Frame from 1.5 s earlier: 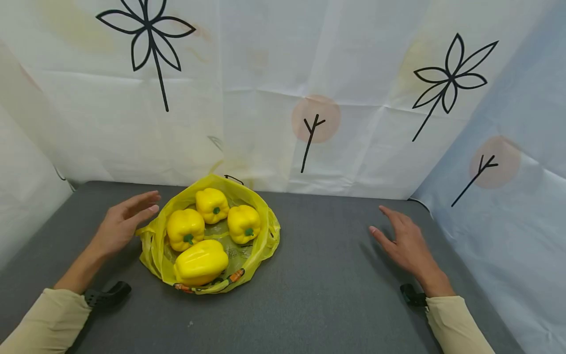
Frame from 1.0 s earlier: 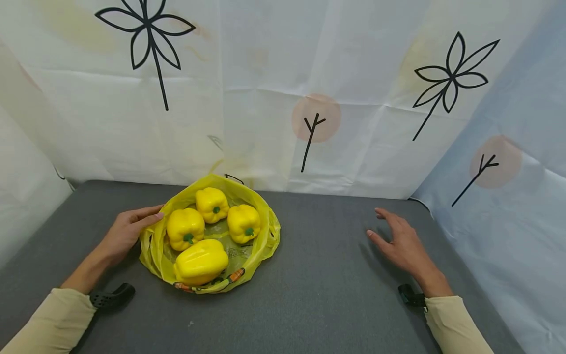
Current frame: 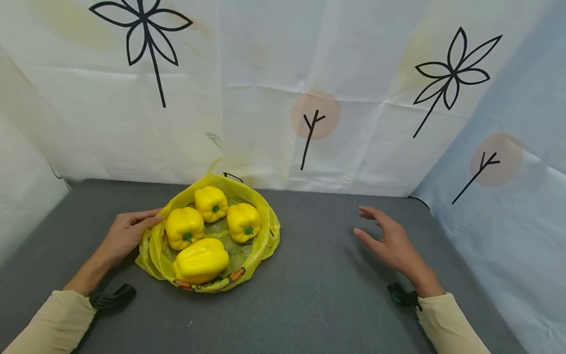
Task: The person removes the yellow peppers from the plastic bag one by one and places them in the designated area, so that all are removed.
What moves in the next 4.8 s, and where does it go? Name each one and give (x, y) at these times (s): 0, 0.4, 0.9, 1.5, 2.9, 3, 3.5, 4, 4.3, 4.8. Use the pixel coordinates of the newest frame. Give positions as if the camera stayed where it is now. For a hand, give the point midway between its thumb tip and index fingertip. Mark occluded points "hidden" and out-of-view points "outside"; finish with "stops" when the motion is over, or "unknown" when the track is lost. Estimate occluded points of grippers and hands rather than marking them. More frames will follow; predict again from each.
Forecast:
yellow bell pepper: (243, 222) (243, 222) (243, 222) (243, 222) (243, 222) (243, 222) (243, 221) (248, 209) (264, 199) (292, 197)
right hand: (357, 220) (333, 211) (291, 201) (250, 197) (240, 214) (240, 213) (238, 213) (244, 202) (261, 192) (292, 190)

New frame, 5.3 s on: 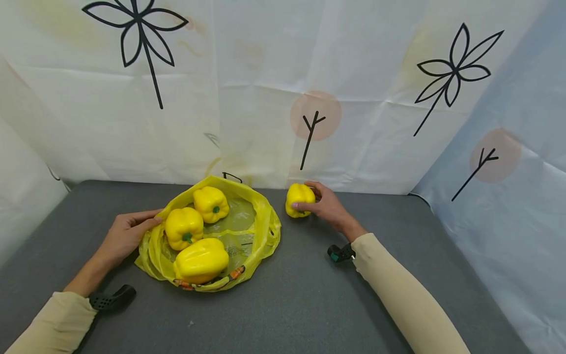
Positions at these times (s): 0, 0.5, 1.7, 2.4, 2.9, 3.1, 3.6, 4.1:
right hand: (299, 193) (297, 198) (302, 195) (307, 195) (306, 194) (300, 195) (277, 204) (249, 216)

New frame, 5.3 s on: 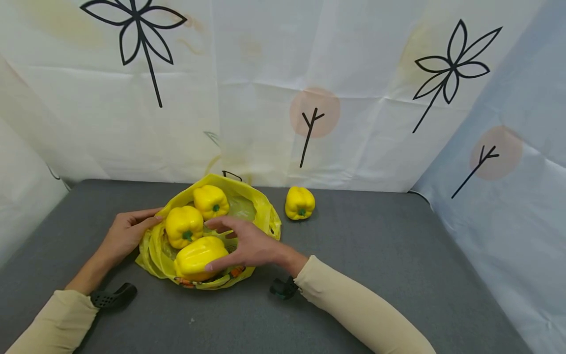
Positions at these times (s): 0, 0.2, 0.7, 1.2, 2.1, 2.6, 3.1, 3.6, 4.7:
yellow bell pepper: (201, 259) (201, 259) (202, 258) (208, 256) (206, 257) (209, 256) (212, 257) (212, 257) (226, 238)
right hand: (204, 245) (202, 248) (198, 255) (200, 256) (202, 255) (202, 256) (201, 256) (205, 250) (221, 232)

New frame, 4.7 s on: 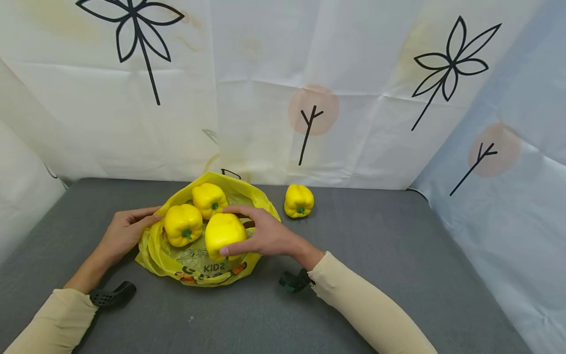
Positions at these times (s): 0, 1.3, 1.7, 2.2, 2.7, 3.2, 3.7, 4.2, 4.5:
yellow bell pepper: (225, 236) (286, 211) (305, 206) (330, 196) (333, 197) (332, 200) stops
right hand: (220, 230) (281, 207) (304, 200) (329, 190) (333, 190) (331, 193) stops

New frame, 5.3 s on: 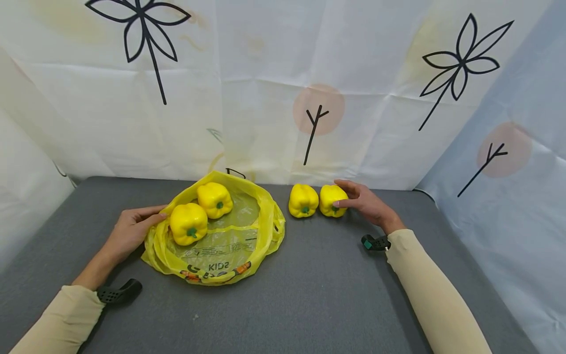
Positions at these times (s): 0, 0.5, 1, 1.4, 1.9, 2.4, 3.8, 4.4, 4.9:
right hand: (334, 192) (341, 191) (348, 193) (346, 194) (330, 198) (312, 201) (260, 211) (241, 200) (227, 191)

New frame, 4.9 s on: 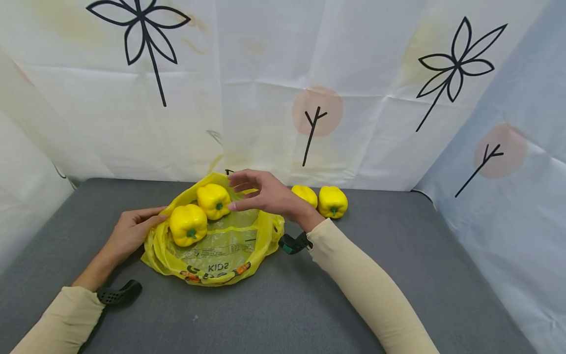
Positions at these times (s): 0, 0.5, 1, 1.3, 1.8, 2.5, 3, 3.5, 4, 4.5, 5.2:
yellow bell pepper: (214, 202) (214, 202) (214, 202) (214, 202) (214, 202) (215, 201) (217, 207) (217, 207) (218, 209) (220, 206) (228, 206)
right hand: (227, 192) (221, 185) (215, 185) (212, 185) (210, 184) (207, 189) (208, 194) (207, 196) (209, 199) (211, 196) (220, 197)

